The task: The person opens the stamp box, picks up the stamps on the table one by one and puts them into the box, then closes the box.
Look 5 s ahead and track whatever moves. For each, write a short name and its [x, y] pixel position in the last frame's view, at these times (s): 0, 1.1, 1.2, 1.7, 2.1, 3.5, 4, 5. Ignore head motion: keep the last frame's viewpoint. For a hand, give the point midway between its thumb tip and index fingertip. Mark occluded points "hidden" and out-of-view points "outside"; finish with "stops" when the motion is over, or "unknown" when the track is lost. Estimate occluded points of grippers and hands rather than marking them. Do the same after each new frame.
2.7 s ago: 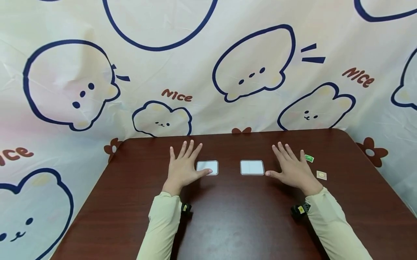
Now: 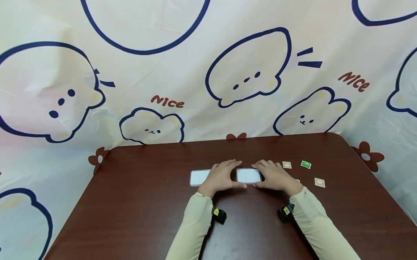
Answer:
clear plastic box lid: [248, 176] [249, 175] [248, 175] [249, 176] [251, 176] [254, 205] [254, 212] [254, 213]
right hand: [248, 175] [248, 175] [248, 175] [249, 176] [251, 175] [255, 205] [254, 213] [254, 212]

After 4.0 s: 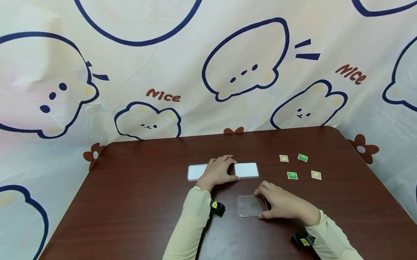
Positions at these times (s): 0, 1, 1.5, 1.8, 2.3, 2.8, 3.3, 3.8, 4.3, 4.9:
right hand: [252, 206] [251, 206] [248, 197] [245, 185] [226, 175] [214, 172] [206, 172] [203, 172] stops

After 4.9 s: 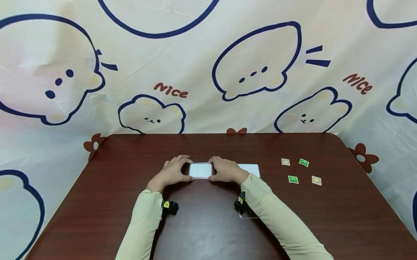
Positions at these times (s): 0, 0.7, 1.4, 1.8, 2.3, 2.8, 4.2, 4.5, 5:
clear plastic box lid: [201, 170] [202, 170] [205, 178] [204, 193] [203, 204] [201, 207] [206, 212] stops
left hand: [189, 170] [189, 170] [189, 170] [189, 170] [189, 170] [189, 170] [210, 159] [228, 163] [236, 167]
right hand: [204, 170] [206, 170] [209, 179] [209, 191] [207, 202] [206, 205] [232, 186] [253, 178] [279, 172]

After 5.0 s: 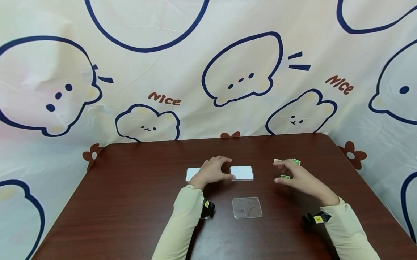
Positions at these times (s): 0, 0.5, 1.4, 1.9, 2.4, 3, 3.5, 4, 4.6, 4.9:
green stamp: [285, 178] [285, 178] [285, 178] [285, 178] [285, 179] [280, 176] [269, 174] [248, 173] [239, 172] [237, 172]
right hand: [270, 172] [278, 172] [280, 179] [280, 181] [281, 181] [276, 178] [264, 175] [243, 174] [233, 172] [232, 173]

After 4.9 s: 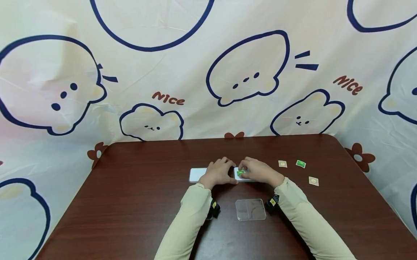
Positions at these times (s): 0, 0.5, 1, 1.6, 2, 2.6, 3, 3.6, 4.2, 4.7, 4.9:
green stamp: [301, 164] [301, 164] [301, 164] [301, 164] [301, 164] [301, 163] [301, 163] [300, 163] [296, 163] [282, 163] [274, 163]
right hand: [236, 174] [236, 172] [252, 167] [282, 160] [294, 161] [298, 164] [297, 163] [297, 163] [292, 164] [278, 164] [271, 164]

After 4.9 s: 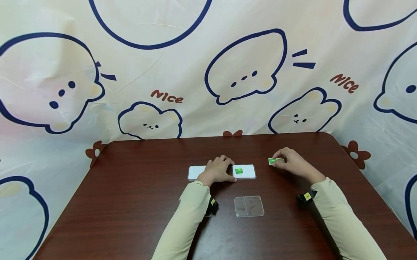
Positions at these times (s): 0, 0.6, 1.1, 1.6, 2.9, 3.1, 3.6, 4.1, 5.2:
green stamp: [272, 161] [256, 167] [250, 169] stops
right hand: [269, 162] [253, 167] [247, 170] [246, 170] [247, 171] [247, 171] [250, 169] [257, 164] [271, 159]

